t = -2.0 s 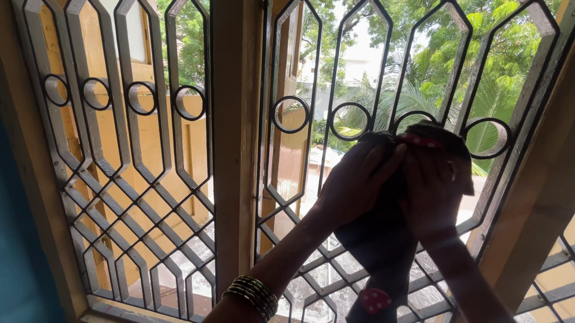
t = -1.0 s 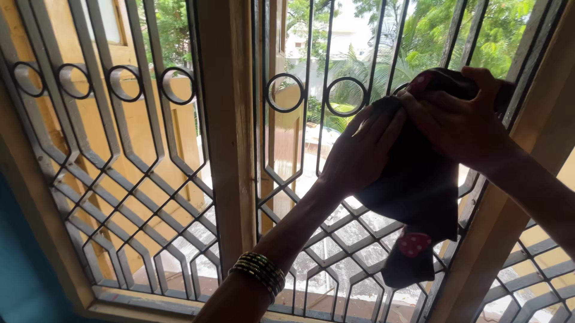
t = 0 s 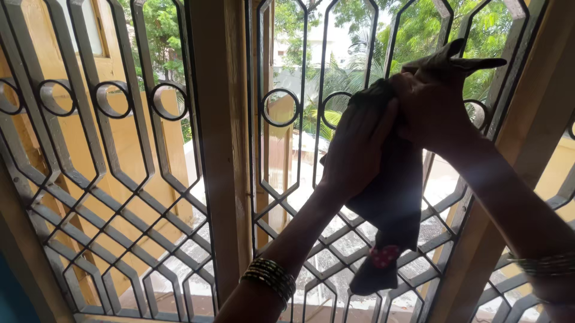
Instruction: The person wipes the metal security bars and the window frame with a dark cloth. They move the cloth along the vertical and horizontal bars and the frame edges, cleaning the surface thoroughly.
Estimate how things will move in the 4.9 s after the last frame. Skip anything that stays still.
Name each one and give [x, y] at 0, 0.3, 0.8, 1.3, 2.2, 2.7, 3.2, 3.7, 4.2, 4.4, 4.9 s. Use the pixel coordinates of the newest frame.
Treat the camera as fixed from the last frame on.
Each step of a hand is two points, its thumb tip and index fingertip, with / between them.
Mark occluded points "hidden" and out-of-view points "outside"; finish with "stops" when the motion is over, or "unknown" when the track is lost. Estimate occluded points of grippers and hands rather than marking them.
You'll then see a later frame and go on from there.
dark cloth with pink polka-dot patch: [394, 179] [393, 179] [382, 230] [445, 200] [429, 187] [441, 186] [422, 185] [418, 197] [421, 196] [427, 189] [414, 207]
left hand: [381, 136]/[395, 96] [379, 144]/[392, 111] [377, 186]/[399, 153] [460, 138]/[479, 91] [427, 142]/[445, 107] [437, 139]/[441, 101] [438, 136]/[440, 102] [431, 151]/[441, 117] [437, 143]/[442, 104] [429, 143]/[436, 107] [420, 158]/[431, 129]
right hand: [396, 120]/[394, 89] [392, 106]/[394, 94] [405, 175]/[407, 146] [489, 112]/[474, 109] [456, 133]/[462, 111] [459, 131]/[454, 84] [444, 106]/[454, 93] [443, 131]/[459, 112] [430, 143]/[453, 113] [446, 136]/[451, 116] [431, 155]/[441, 126]

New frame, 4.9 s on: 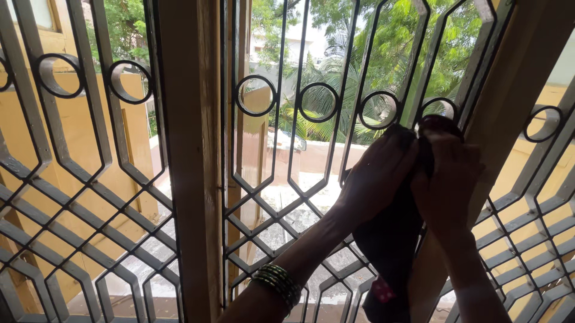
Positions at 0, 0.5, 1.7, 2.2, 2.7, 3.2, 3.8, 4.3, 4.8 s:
dark cloth with pink polka-dot patch: [397, 223] [364, 203] [369, 203] [361, 158] [365, 145] [354, 195] [365, 152] [339, 161] [358, 174]
left hand: [403, 171]/[416, 141] [377, 151]/[374, 113] [367, 141]/[354, 96] [372, 47]/[360, 13] [369, 27]/outside [368, 118]/[356, 53] [357, 55]/[346, 2] [354, 100]/[337, 84] [365, 110]/[341, 89]
right hand: [416, 168]/[426, 138] [366, 144]/[389, 115] [397, 122]/[423, 88] [373, 42]/[392, 39] [378, 13]/[388, 11] [366, 95]/[401, 54] [351, 38]/outside outside [353, 44]/[357, 28]

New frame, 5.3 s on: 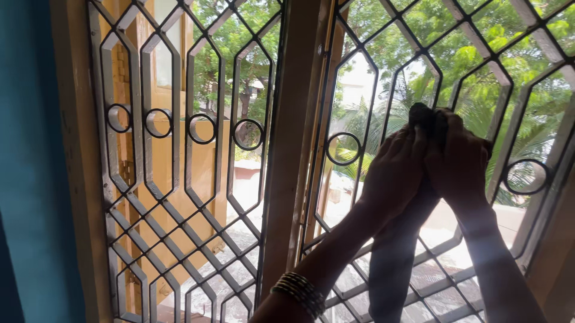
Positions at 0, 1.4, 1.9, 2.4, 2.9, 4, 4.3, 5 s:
dark cloth with pink polka-dot patch: [411, 214] [395, 156] [394, 152] [390, 184] [384, 206] [328, 159] [320, 145] [296, 134]
left hand: [420, 156]/[422, 124] [395, 78]/[400, 52] [388, 87]/[387, 61] [381, 121]/[382, 99] [376, 138]/[379, 127] [295, 82]/[297, 95] [271, 75]/[278, 85] [238, 66]/[241, 70]
right hand: [432, 131]/[441, 116] [413, 54]/[407, 57] [412, 59]/[410, 62] [391, 92]/[387, 91] [381, 118]/[391, 108] [398, 149]/[395, 127] [421, 127]/[410, 109] [401, 129]/[397, 111]

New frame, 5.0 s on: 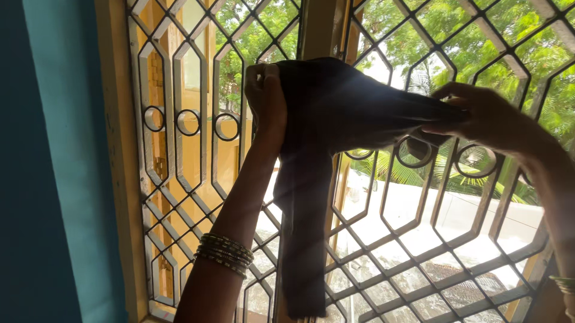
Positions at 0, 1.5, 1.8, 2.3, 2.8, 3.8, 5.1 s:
dark cloth with pink polka-dot patch: [323, 135] [395, 181] [403, 169] [410, 173] [403, 190] [387, 152] [380, 175]
left hand: [270, 67]/[273, 71] [388, 125]/[374, 113] [399, 114]/[402, 109] [405, 131]/[397, 101] [405, 136]/[393, 101] [389, 93]/[371, 59] [400, 107]/[392, 72]
right hand: [433, 135]/[430, 116] [422, 75]/[423, 79] [445, 57]/[439, 56] [442, 69]/[445, 59] [412, 116]/[421, 106] [395, 23]/outside [400, 88]/[417, 68]

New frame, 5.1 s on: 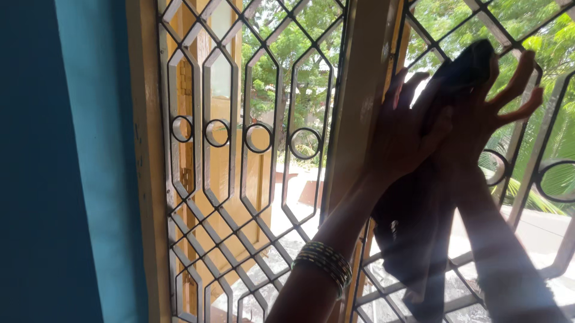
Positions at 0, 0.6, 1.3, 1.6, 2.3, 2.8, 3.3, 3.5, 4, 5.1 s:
dark cloth with pink polka-dot patch: [422, 193] [402, 260] [419, 194] [406, 217] [397, 250] [416, 239] [407, 245] [450, 202] [448, 179] [431, 211]
left hand: [445, 117]/[434, 79] [435, 191]/[425, 157] [430, 128]/[412, 85] [435, 135]/[421, 92] [444, 167]/[415, 123] [464, 158]/[459, 116] [467, 188]/[469, 140] [515, 130]/[506, 67] [513, 104]/[505, 37] [486, 126]/[477, 72]
right hand: [439, 95]/[458, 72] [423, 186]/[433, 158] [396, 60]/[403, 34] [386, 86]/[390, 64] [393, 163]/[380, 137] [424, 140]/[422, 118] [410, 144]/[417, 134] [440, 70]/[451, 49] [442, 55]/[454, 41] [421, 91]/[427, 92]

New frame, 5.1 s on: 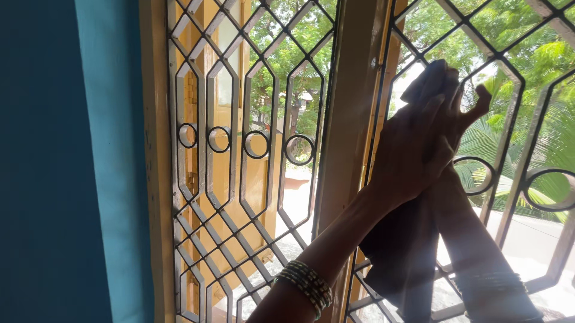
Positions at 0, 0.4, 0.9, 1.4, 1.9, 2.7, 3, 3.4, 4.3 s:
dark cloth with pink polka-dot patch: [409, 211] [406, 238] [394, 269] outside [457, 228] [412, 252] [411, 248] [417, 242] [414, 263]
left hand: [446, 140]/[436, 96] [452, 160]/[464, 122] [452, 200]/[464, 163] [456, 259]/[463, 230] [502, 166]/[492, 115] [427, 217]/[439, 183] [415, 198]/[409, 154] [386, 180]/[387, 156] [402, 191]/[413, 159]
right hand: [404, 108]/[411, 108] [391, 147]/[399, 141] [389, 184]/[397, 170] [396, 254]/[404, 234] [422, 166]/[430, 145] [394, 192]/[398, 169] [391, 177]/[404, 152] [423, 193]/[416, 165] [400, 175]/[406, 165]

